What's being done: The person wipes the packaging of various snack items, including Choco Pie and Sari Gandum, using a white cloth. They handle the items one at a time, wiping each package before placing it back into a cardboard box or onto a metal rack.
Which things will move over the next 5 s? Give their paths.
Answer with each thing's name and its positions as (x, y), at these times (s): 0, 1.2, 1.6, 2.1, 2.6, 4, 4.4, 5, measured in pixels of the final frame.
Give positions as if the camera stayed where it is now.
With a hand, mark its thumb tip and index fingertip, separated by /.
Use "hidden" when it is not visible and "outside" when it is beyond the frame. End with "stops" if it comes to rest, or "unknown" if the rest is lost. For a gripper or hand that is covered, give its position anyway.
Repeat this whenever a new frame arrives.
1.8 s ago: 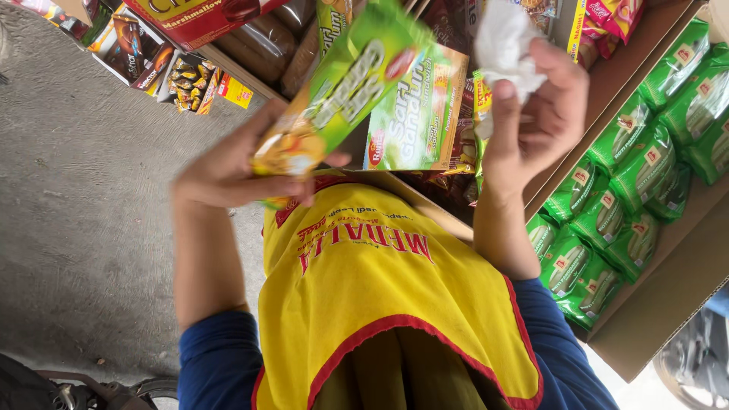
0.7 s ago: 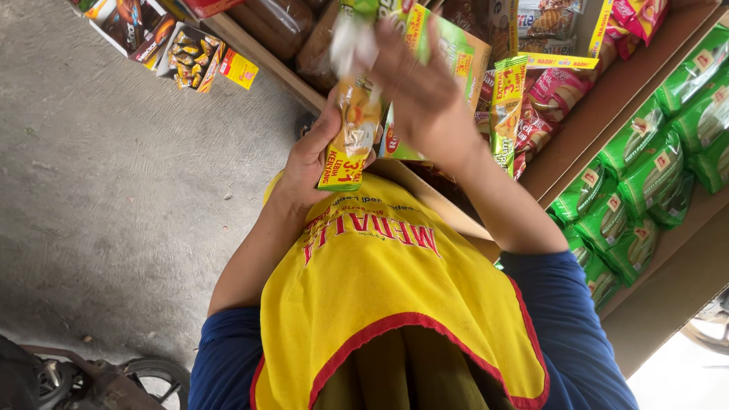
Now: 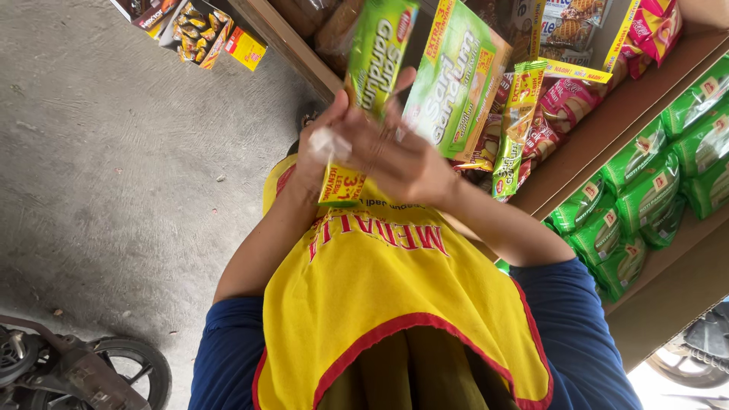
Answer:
white wiping cloth: (327, 145) (329, 110) (329, 208) (400, 136) (491, 160) (499, 144) (495, 81) (354, 129)
green and yellow Sari Gandum packet: (367, 97) (348, 114) (310, 88) (373, 92) (503, 107) (497, 126) (488, 145) (476, 171)
green and yellow Sari Gandum packet: (380, 15) (380, 15) (380, 15) (380, 15) (380, 15) (349, 29) (349, 62) (384, 72)
left hand: (336, 94)/(385, 87) (310, 86)/(358, 75) (261, 63)/(307, 29) (344, 59)/(390, 32) (386, 31)/outside (341, 28)/(333, 15) (335, 119)/(361, 29) (329, 42)/(403, 44)
right hand: (361, 156)/(338, 146) (365, 137)/(343, 122) (359, 209)/(348, 205) (433, 109)/(414, 87) (501, 139)/(511, 116) (525, 144)/(525, 132) (485, 102)/(501, 89) (367, 172)/(346, 145)

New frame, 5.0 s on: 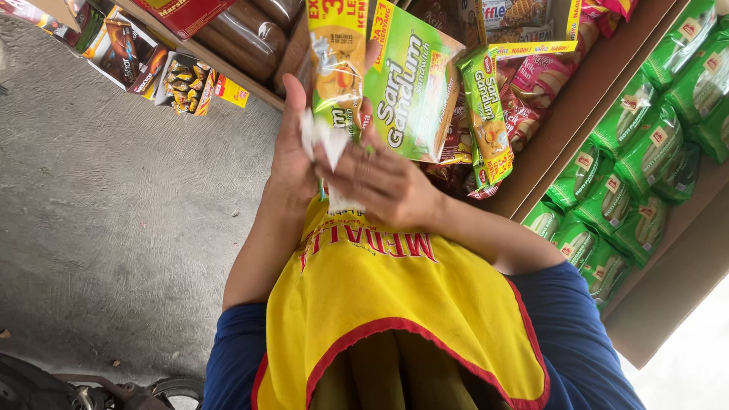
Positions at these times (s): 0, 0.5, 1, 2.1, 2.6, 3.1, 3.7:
white wiping cloth: (327, 148) (372, 52) (380, 110) (520, 182) (534, 196) (498, 97) (524, 74)
green and yellow Sari Gandum packet: (338, 91) (367, 108) (323, 81) (494, 120) (490, 128) (498, 122) (498, 122)
yellow and white Waffle display box: (522, 20) (522, 20) (522, 20) (522, 20) (522, 20) (532, 20) outside
left hand: (281, 75)/(357, 58) (343, 119)/(380, 97) (330, 92)/(325, 54) (486, 84)/(469, 30) (471, 82)/(467, 47) (474, 58)/(489, 22) (486, 7)/outside
right hand: (350, 186)/(322, 166) (404, 99)/(378, 81) (375, 128)/(367, 89) (505, 181)/(505, 185) (541, 178)/(544, 186) (510, 92)/(517, 77) (534, 68)/(541, 58)

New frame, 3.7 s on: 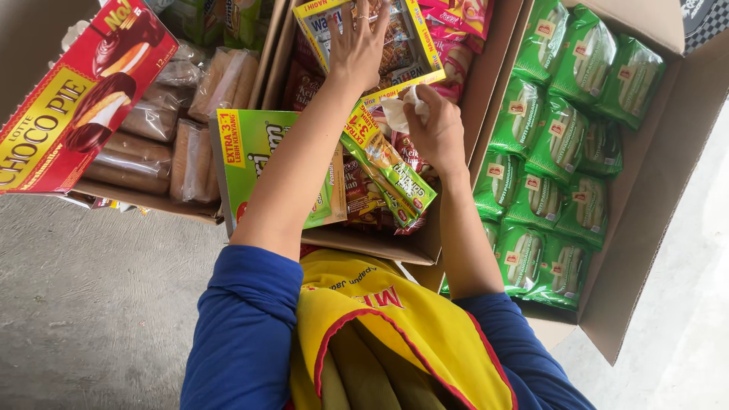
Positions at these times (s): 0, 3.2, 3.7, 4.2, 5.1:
white wiping cloth: (401, 110) hidden (542, 69) hidden hidden
yellow and white Waffle display box: (370, 43) hidden hidden (374, 85) (292, 78)
left hand: (361, 56)/outside (331, 73)/(318, 55) (353, 58)/(341, 40) unknown
right hand: (407, 103)/(410, 93) (591, 65)/(578, 66) (570, 44)/(569, 48) (395, 102)/(392, 86) (365, 190)/(372, 174)

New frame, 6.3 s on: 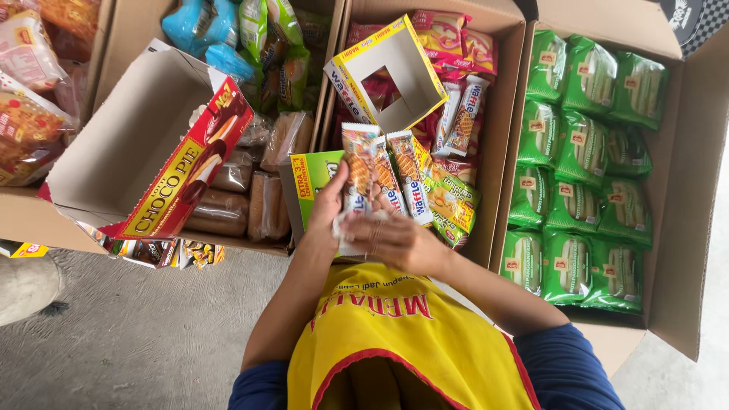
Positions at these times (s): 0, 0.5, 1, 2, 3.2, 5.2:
white wiping cloth: (345, 231) (367, 164) (348, 207) (383, 243) (333, 195) (462, 92)
yellow and white Waffle display box: (386, 77) (386, 77) (386, 77) (386, 77) hidden (422, 90)
white Waffle snack bar: (359, 182) (360, 212) (359, 204) (325, 173) (342, 244) hidden
left hand: (340, 163)/(366, 169) (347, 170)/(371, 166) (341, 164)/(365, 152) (292, 139)/(326, 129) (361, 232)/(357, 202) unknown
right hand: (373, 245)/(351, 238) (390, 200)/(363, 184) (383, 223)/(352, 218) (393, 263)/(385, 261) (356, 208)/(338, 207) (465, 73)/(471, 70)

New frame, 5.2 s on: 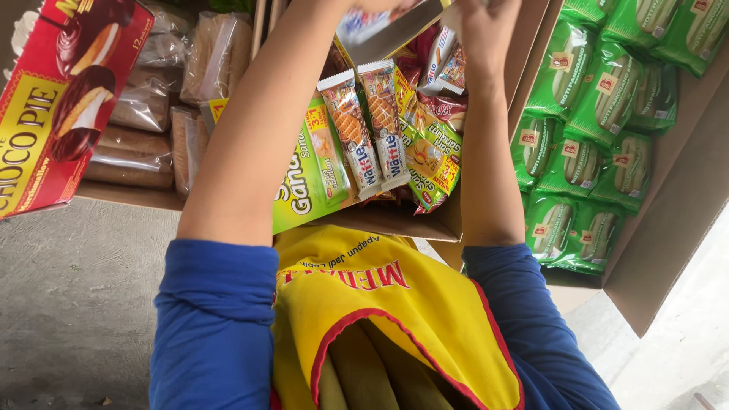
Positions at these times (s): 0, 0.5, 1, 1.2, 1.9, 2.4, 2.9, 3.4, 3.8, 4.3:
white wiping cloth: (452, 16) (489, 24) (467, 46) (470, 69) (407, 147) (286, 251) (270, 136) (301, 252) (275, 159) (267, 154)
yellow and white Waffle display box: (387, 28) (379, 41) (369, 55) (365, 62) stops
white Waffle choco hazelnut bar: (453, 66) (453, 66) (453, 66) (472, 37) (330, 162) (288, 159) (293, 184) (270, 192) (282, 207) (277, 214)
right hand: outside (466, 29)/(489, 6) (449, 50)/(491, 24) (451, 69)/(492, 41) (407, 154)/(437, 132) (312, 258)/(283, 261) (307, 170)/(283, 168) (338, 263)/(338, 271) (315, 175)/(287, 177) (313, 184)/(279, 177)

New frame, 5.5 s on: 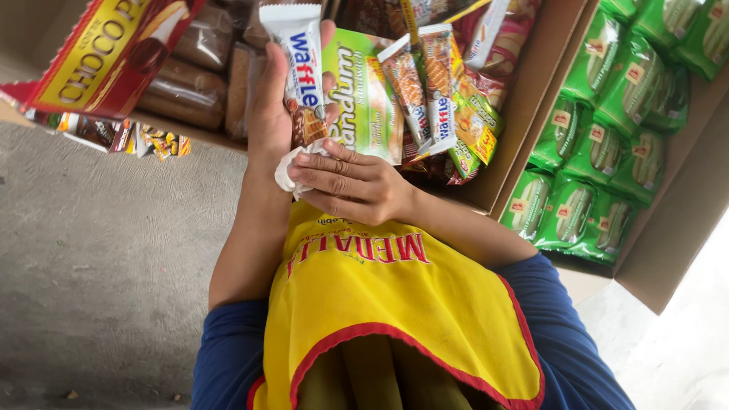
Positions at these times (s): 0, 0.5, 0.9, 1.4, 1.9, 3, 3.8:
white wiping cloth: (297, 169) (359, 130) (348, 99) (323, 156) (312, 145) outside outside
yellow and white Waffle display box: (439, 9) (439, 9) (439, 9) (439, 9) (439, 9) outside outside
white Waffle choco hazelnut bar: (302, 85) (279, 101) (310, 102) (301, 112) (271, 84) outside outside
left hand: (260, 48)/(305, 23) (218, 36)/(278, 12) (251, 53)/(285, 21) (239, 91)/(298, 25) (209, 54)/(268, 26) outside outside
right hand: (323, 199)/(314, 192) (387, 148)/(368, 151) (374, 134)/(359, 119) (350, 184)/(315, 176) (358, 174)/(314, 162) outside outside

